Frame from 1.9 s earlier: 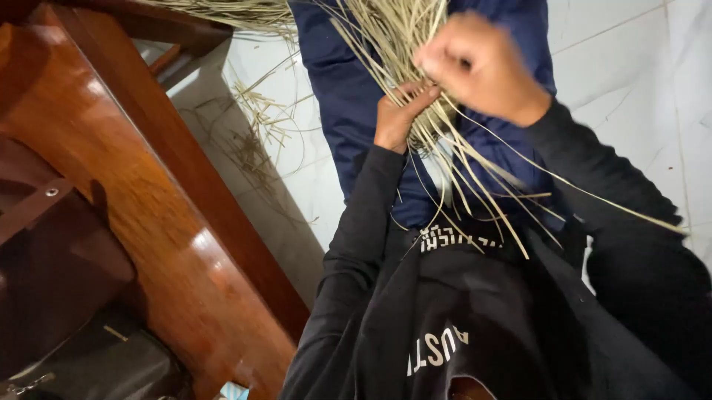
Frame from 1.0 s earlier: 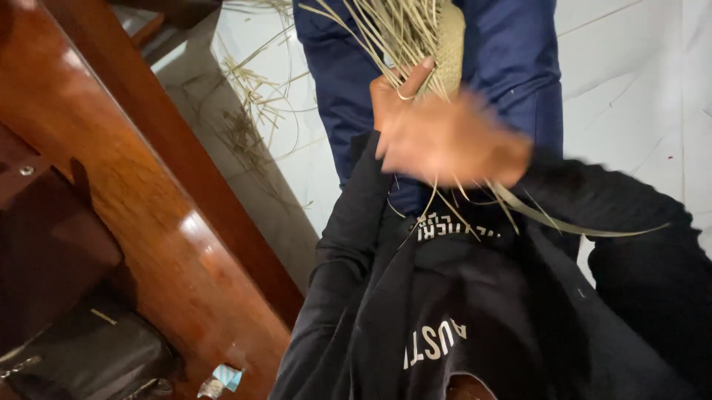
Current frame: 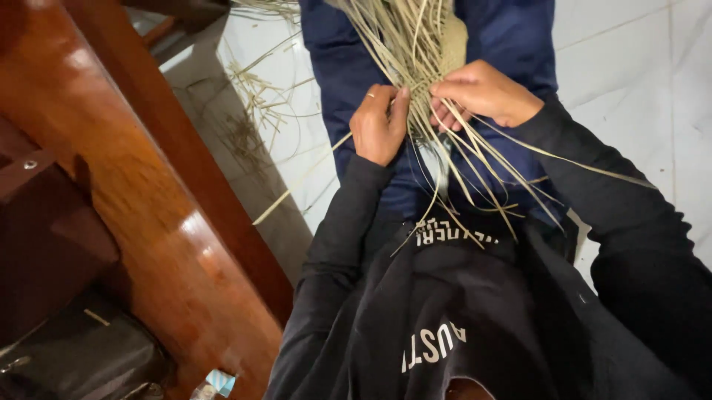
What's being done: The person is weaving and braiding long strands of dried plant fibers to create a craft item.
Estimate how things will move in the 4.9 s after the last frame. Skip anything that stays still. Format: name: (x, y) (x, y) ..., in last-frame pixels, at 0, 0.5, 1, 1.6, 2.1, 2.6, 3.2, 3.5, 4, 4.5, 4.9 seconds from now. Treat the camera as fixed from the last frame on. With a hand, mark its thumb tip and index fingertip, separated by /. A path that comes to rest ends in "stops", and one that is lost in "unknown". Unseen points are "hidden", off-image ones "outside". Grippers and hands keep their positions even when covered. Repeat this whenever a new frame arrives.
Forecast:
left hand: (405, 93)/(398, 99) (406, 108)/(405, 105) (406, 106)/(406, 105) (405, 105)/(407, 102) (408, 105)/(408, 104) (415, 100)/(413, 95) (416, 100)/(411, 92) (417, 98)/(417, 92) (424, 99)/(422, 91) (427, 98)/(422, 86) (424, 92)/(425, 87)
right hand: (436, 92)/(436, 113) (444, 83)/(438, 103) (430, 89)/(418, 93) (405, 102)/(405, 80) (411, 97)/(420, 92) (414, 90)/(417, 90) (417, 84)/(422, 76) (417, 90)/(435, 87) (424, 81)/(424, 68) (425, 71)/(426, 73) (436, 81)/(436, 85)

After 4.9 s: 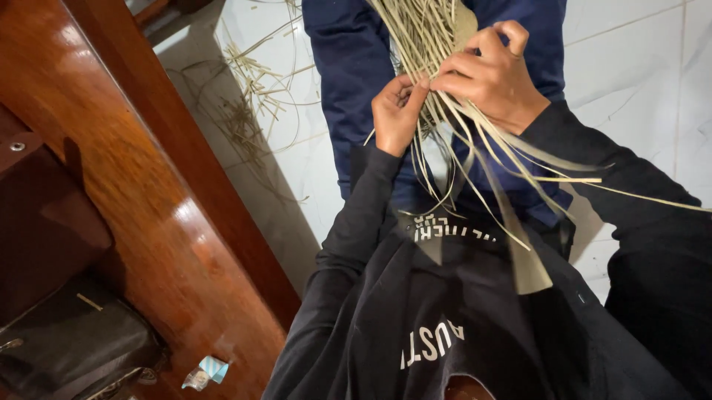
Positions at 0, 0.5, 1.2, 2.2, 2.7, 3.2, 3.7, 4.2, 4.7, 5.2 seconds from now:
left hand: (425, 86)/(426, 81) (429, 84)/(431, 75) (433, 82)/(431, 72) (436, 77)/(437, 70) (444, 78)/(443, 68) (446, 79)/(440, 67) (441, 80)/(438, 70) (438, 75)/(436, 73) (443, 78)/(440, 67) (430, 79)/(429, 77)
right hand: (438, 75)/(438, 79) (443, 72)/(443, 78) (442, 73)/(444, 75) (441, 65)/(456, 70) (449, 57)/(451, 53) (449, 45)/(451, 56) (442, 68)/(448, 60) (547, 187)/(568, 205) (450, 36)/(448, 43) (433, 81)/(435, 83)

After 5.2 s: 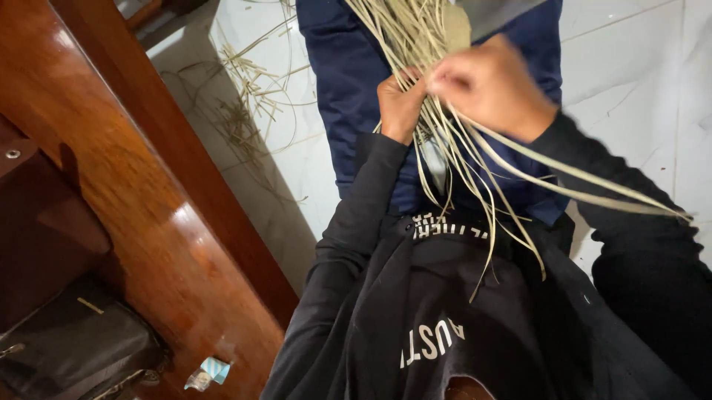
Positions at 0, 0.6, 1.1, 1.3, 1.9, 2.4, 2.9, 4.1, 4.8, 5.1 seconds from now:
left hand: (429, 78)/(427, 76) (416, 126)/(414, 110) (401, 94)/(399, 95) (402, 94)/(401, 93) (408, 97)/(409, 95) (408, 94)/(408, 87) (412, 93)/(409, 87) (421, 89)/(418, 80) (420, 86)/(420, 78) (426, 86)/(425, 79)
right hand: (432, 81)/(434, 83) (451, 47)/(465, 82) (449, 71)/(444, 85) (450, 70)/(445, 83) (410, 82)/(412, 78) (408, 83)/(425, 69) (412, 80)/(419, 73) (421, 66)/(430, 74) (425, 77)/(434, 77) (434, 69)/(434, 72)

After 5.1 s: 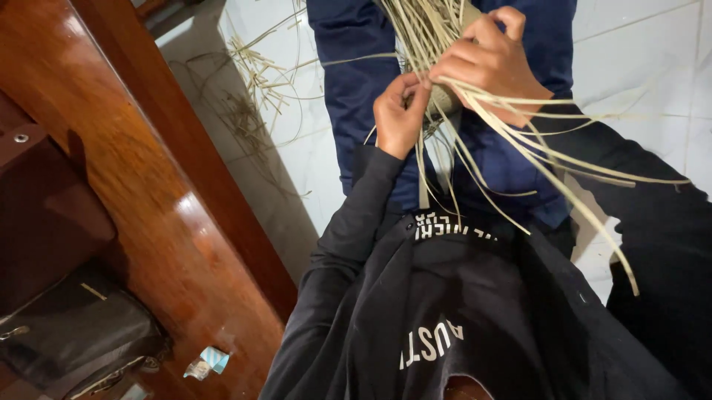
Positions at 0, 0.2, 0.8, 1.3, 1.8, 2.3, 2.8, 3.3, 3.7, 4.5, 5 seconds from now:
left hand: (426, 86)/(426, 79) (429, 88)/(428, 85) (424, 86)/(426, 81) (435, 87)/(431, 73) (432, 87)/(430, 70) (432, 80)/(432, 68) (433, 76)/(436, 70) (435, 79)/(432, 69) (436, 75)/(426, 71) stops
right hand: (435, 69)/(434, 72) (433, 80)/(435, 63) (426, 69)/(435, 61) (432, 63)/(439, 56) (449, 53)/(444, 64) (459, 64)/(447, 71) (462, 69)/(459, 72) (441, 58)/(452, 59) (446, 51)/(447, 55) (455, 62)/(450, 82) (438, 53)/(442, 52)

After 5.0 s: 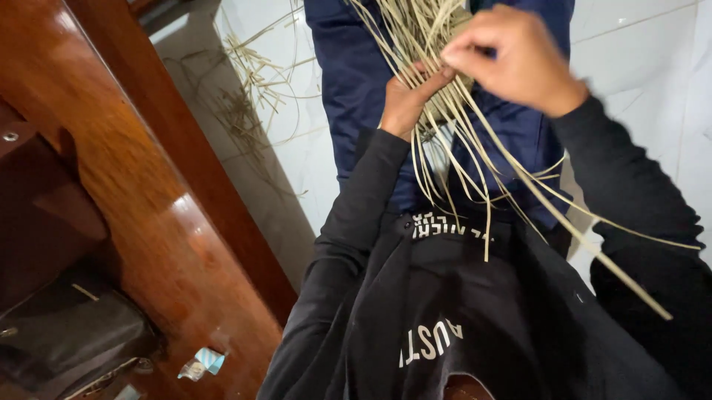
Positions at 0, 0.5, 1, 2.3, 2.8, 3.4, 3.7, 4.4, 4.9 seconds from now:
partly woven straw piece with loose strands: (436, 56) (435, 56) (438, 62) (448, 67) (435, 59) (415, 52) (413, 48) (402, 49) (408, 45)
left hand: (446, 77)/(438, 73) (436, 69)/(432, 83) (436, 64)/(439, 75) (433, 110)/(438, 76) (411, 94)/(408, 92) (400, 88)/(402, 84) (403, 88)/(405, 82) (397, 79)/(389, 81) (410, 82)/(410, 74)
right hand: (448, 56)/(452, 55) (454, 67)/(453, 60) (365, 190)/(366, 190) (463, 91)/(455, 96) (461, 81)/(454, 92) (422, 82)/(408, 83) (396, 87)/(410, 70) (413, 67)/(409, 74) (398, 76)/(416, 68)

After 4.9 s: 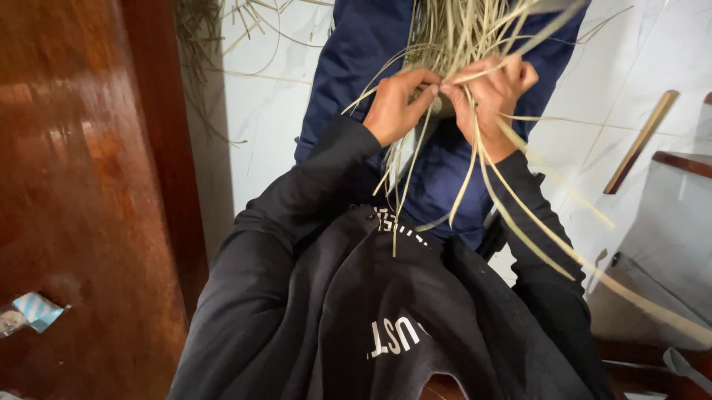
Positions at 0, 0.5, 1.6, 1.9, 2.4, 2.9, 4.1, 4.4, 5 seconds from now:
left hand: (432, 92)/(436, 85) (431, 89)/(436, 83) (439, 95)/(441, 88) (438, 93)/(437, 88) (446, 90)/(434, 73) (441, 89)/(444, 82) (448, 84)/(451, 76) stops
right hand: (433, 81)/(446, 83) (435, 83)/(440, 91) (438, 84)/(451, 84) (441, 90)/(448, 92) (447, 90)/(450, 94) (446, 85)/(458, 86) (467, 84)/(469, 95) (458, 72)/(466, 77) (462, 74)/(466, 77)

